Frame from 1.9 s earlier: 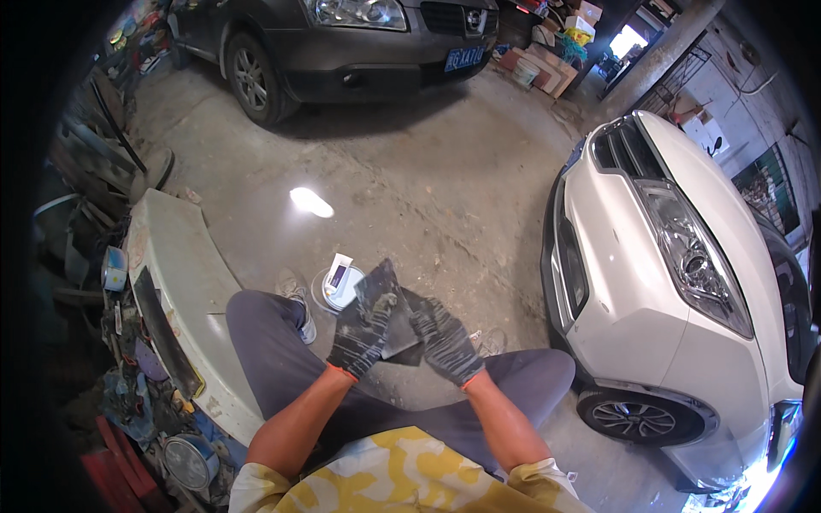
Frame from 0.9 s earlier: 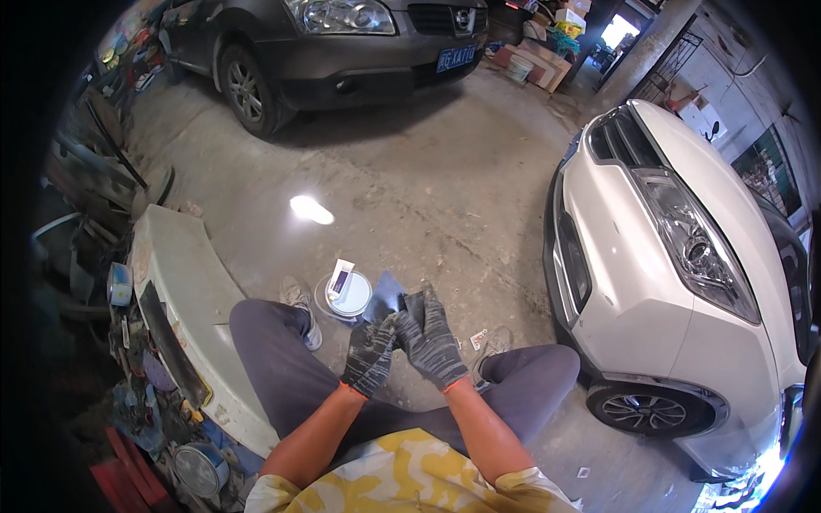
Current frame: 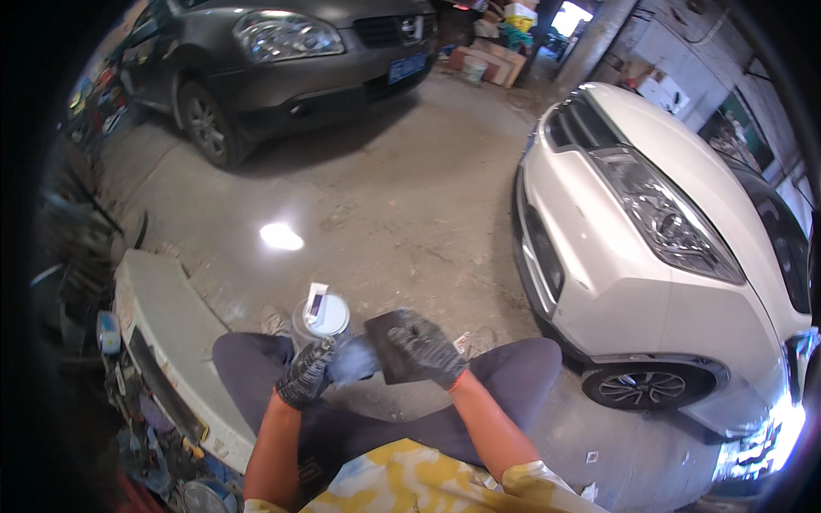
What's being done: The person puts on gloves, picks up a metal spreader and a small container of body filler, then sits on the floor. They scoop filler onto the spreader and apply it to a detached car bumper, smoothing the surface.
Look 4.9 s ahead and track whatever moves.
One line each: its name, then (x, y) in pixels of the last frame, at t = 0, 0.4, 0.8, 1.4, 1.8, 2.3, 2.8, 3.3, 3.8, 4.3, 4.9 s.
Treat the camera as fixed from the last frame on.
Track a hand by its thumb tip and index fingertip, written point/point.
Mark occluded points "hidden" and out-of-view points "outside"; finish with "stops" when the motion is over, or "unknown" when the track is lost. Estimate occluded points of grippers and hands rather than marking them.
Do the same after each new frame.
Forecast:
wide metal spreader: (351, 360) (366, 328) (366, 346) (368, 312) (358, 311) (356, 308) (356, 312) (357, 329) (373, 332) (396, 320) (357, 314)
narrow dark spreader: (395, 346) (369, 353) (399, 313) (371, 337) (369, 330) (365, 338) (382, 333) (388, 318) (413, 292) (362, 332) (399, 307)
left hand: (329, 337)/(352, 334) (345, 332)/(363, 325) (344, 336)/(362, 326) (333, 327)/(361, 318) (329, 319)/(357, 308) (321, 318)/(342, 309) (319, 313)/(340, 303) (338, 328)/(354, 314) (358, 338)/(366, 315) (369, 352)/(377, 341) (351, 320)/(362, 314)
right hand: (397, 329)/(394, 317) (372, 343)/(370, 317) (389, 319)/(389, 299) (382, 318)/(382, 297) (382, 318)/(381, 294) (375, 337)/(366, 323) (382, 332)/(380, 315) (386, 318)/(385, 298) (402, 292)/(410, 273) (368, 339)/(366, 313) (399, 299)/(411, 278)

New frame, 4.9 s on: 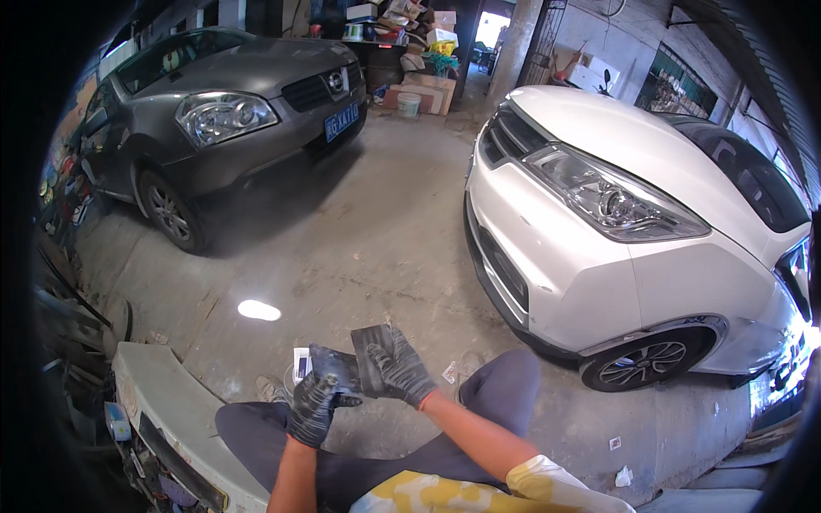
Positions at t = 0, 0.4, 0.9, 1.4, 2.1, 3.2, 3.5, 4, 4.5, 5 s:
wide metal spreader: (333, 368) (344, 423) (343, 388) (351, 391) (361, 408) (370, 409) (358, 403) (362, 401) (371, 423) (353, 413)
narrow dark spreader: (372, 354) (337, 371) (356, 349) (373, 345) (361, 350) (392, 343) (361, 369) (370, 356) (338, 375) (338, 372)
left hand: (329, 375)/(338, 367) (328, 396)/(338, 385) (340, 389)/(342, 373) (329, 392)/(336, 380) (343, 384)/(339, 370) (350, 397)/(357, 381) (344, 393)/(353, 394) (350, 397)/(350, 385) (355, 410)/(357, 388) (359, 399)/(366, 406)
right hand: (370, 347)/(377, 325) (347, 368)/(338, 346) (356, 349)/(352, 330) (365, 346)/(370, 326) (360, 345)/(373, 325) (375, 358)/(368, 335) (360, 364)/(351, 351) (369, 353)/(375, 335) (345, 374)/(343, 356) (347, 371)/(344, 353)

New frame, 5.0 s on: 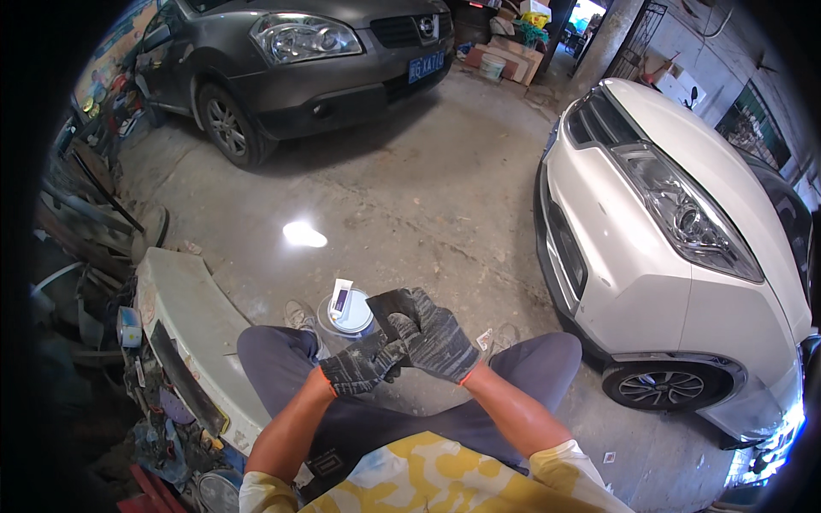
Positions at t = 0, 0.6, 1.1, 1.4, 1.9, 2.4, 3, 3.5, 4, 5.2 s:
wide metal spreader: (390, 359) (387, 347) (390, 347) (382, 339) (368, 324) (366, 307) (382, 292) (380, 290) (380, 287) (400, 282)
narrow dark spreader: (389, 313) (400, 303) (405, 305) (391, 298) (410, 286) (402, 297) (374, 341) (377, 341) (383, 327) (408, 303)
left hand: (401, 345)/(405, 354) (397, 339)/(400, 347) (399, 340)/(406, 338) (386, 337)/(389, 348) (362, 324)/(375, 303) (372, 307)/(377, 286) (348, 303)/(365, 290) (352, 300)/(369, 293) (351, 300)/(373, 291) (375, 312)/(376, 301)
right hand: (399, 314)/(400, 294) (403, 307)/(407, 291) (406, 309)/(410, 294) (396, 308)/(401, 285) (405, 292)/(416, 268) (395, 305)/(400, 283) (388, 315)/(387, 294) (393, 312)/(391, 296) (393, 310)/(391, 293) (408, 291)/(409, 287)

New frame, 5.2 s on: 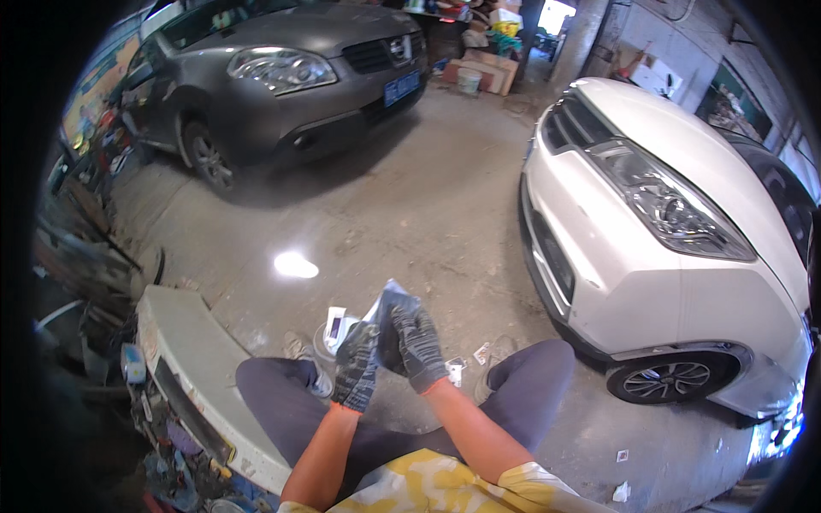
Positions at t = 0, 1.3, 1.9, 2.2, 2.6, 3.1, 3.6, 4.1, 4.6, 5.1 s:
wide metal spreader: (387, 305) (389, 315) (364, 342) (372, 333) (357, 339) (347, 336) (346, 330) (355, 316) (364, 325) (355, 330)
narrow dark spreader: (396, 326) (395, 326) (439, 322) (419, 337) hidden hidden hidden hidden hidden hidden
wide metal spreader: hidden hidden (432, 293) (414, 303) (401, 309) (381, 318) (384, 324) (395, 338) (396, 356) (425, 345)
left hand: (365, 337)/(366, 325) (409, 343)/(387, 315) (359, 351)/(352, 340) (378, 355)/(338, 322) (363, 356)/(361, 352) (358, 347)/(354, 344) (360, 346)/(359, 349) (367, 346)/(368, 342) (379, 356)/(375, 350) (359, 345)/(360, 337)
right hand: (395, 314)/(396, 310) (413, 318)/(412, 318) (461, 296)/(459, 291) (427, 311)/(433, 300) (398, 326)/(391, 319) (382, 342)/(373, 328) (387, 342)/(379, 320) (386, 365)/(384, 325) (411, 372)/(397, 346) (417, 348)/(412, 332)

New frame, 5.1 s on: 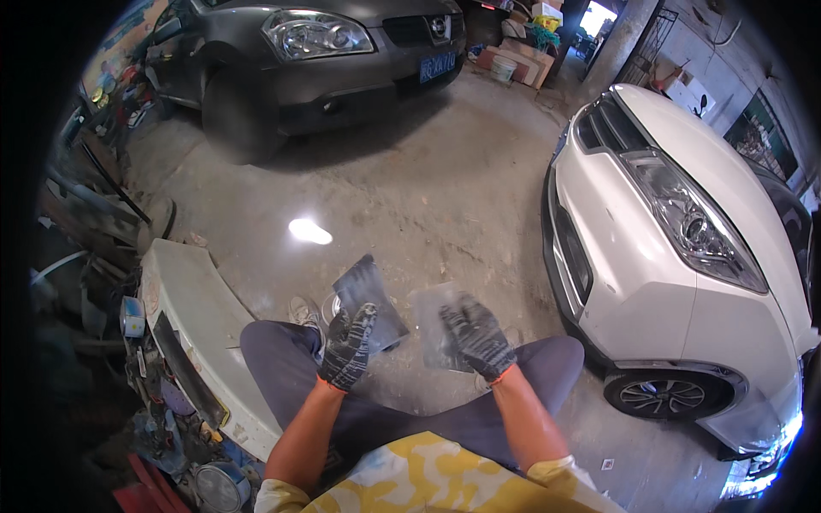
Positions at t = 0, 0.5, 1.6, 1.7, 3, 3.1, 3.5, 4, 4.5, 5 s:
wide metal spreader: (371, 303) (396, 326) (399, 308) (400, 308) (391, 297) (397, 296) (402, 305) (401, 311) (396, 335) (412, 377)
narrow dark spreader: hidden hidden (404, 353) (405, 354) (399, 319) (387, 329) (386, 337) (389, 350) (420, 293) (424, 316)
wide metal spreader: (441, 326) (435, 300) (404, 303) (404, 304) hidden hidden hidden hidden hidden hidden
left hand: (373, 318)/(374, 310) (397, 361)/(406, 344) (384, 350)/(391, 329) (380, 346)/(387, 327) (377, 316)/(384, 300) (354, 310)/(379, 297) (351, 311)/(377, 302) (363, 316)/(379, 303) (375, 323)/(395, 315) (416, 353)/(411, 314)
right hand: (434, 328)/(430, 311) (443, 298)/(458, 283) (407, 337)/(414, 312) (405, 342)/(412, 317) (402, 334)/(403, 299) (395, 340)/(398, 309) (401, 335)/(404, 296) (402, 355)/(402, 328) (423, 309)/(428, 287) (418, 333)/(421, 321)

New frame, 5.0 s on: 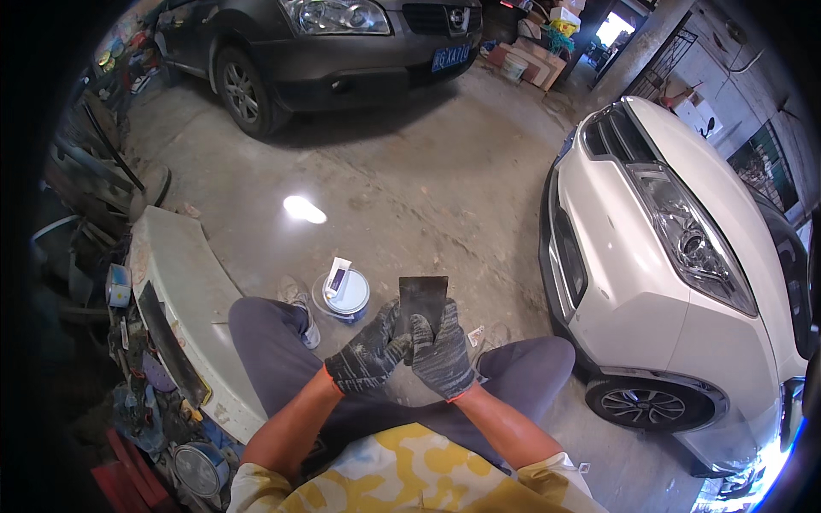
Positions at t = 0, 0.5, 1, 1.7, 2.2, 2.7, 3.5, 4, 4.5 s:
wide metal spreader: (405, 366) (416, 344) (406, 340) (409, 346) (407, 371) (366, 311) (303, 257) hidden hidden
narrow dark spreader: (422, 304) (439, 292) (454, 276) (426, 305) (422, 319) (416, 334) (353, 263) (394, 282) (425, 297)
white and purple hardener tube: (337, 277) (337, 277) (337, 277) (337, 277) (337, 277) (337, 277) (337, 277) (354, 279) (400, 297)
left hand: (411, 341)/(409, 301) (404, 348)/(412, 320) (392, 341)/(405, 327) (387, 344)/(400, 326) (400, 343)/(406, 344) (359, 318)/(339, 285) (305, 258)/(304, 258) (333, 339)/(331, 335) (341, 304)/(337, 304)
right hand: (414, 321)/(418, 309) (421, 316)/(429, 294) (443, 303)/(449, 279) (442, 336)/(433, 317) (408, 316)/(398, 300) (425, 320)/(420, 303) (360, 265)/(360, 261) (371, 271)/(372, 275) (430, 295)/(428, 307)

